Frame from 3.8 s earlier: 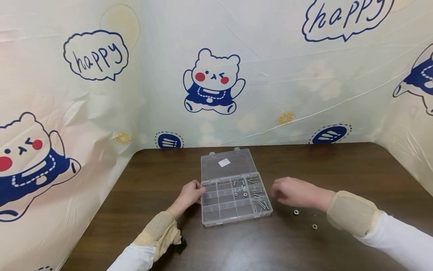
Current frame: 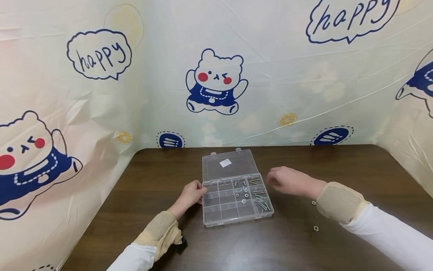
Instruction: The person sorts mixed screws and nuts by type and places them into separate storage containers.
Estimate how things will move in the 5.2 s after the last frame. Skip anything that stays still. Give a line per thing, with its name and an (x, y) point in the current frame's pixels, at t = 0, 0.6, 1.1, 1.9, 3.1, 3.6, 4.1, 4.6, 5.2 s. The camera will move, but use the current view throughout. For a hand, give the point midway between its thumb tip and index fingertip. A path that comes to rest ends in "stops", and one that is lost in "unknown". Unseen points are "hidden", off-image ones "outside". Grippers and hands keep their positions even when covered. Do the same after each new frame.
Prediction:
small silver nut: hidden (301, 192) hidden hidden (246, 192) hidden hidden hidden hidden
right hand: (266, 185) (284, 188) (291, 193) (283, 195) (241, 193) (260, 195) (286, 194) (303, 195) (306, 205)

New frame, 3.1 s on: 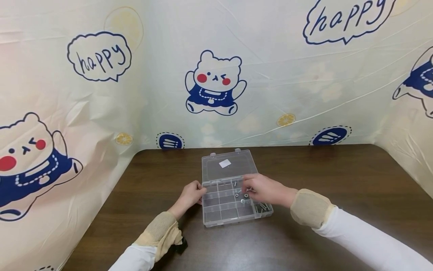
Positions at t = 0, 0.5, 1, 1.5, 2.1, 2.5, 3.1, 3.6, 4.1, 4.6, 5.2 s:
small silver nut: (313, 202) (313, 202) (313, 202) (313, 202) (312, 203) (299, 198) (277, 190) (254, 182) (246, 182) hidden hidden
right hand: (241, 193) (259, 195) (285, 193) (302, 194) (305, 204) (302, 205) (269, 192) (249, 184) (241, 184) (261, 194) (280, 207)

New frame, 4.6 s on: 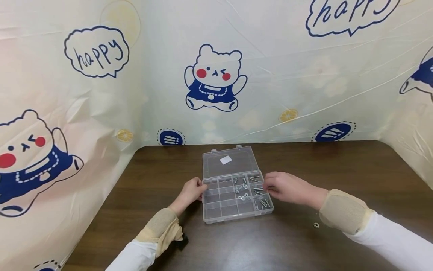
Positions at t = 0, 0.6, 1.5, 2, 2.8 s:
right hand: (261, 192) (280, 204) (307, 225) (307, 225) (274, 208)

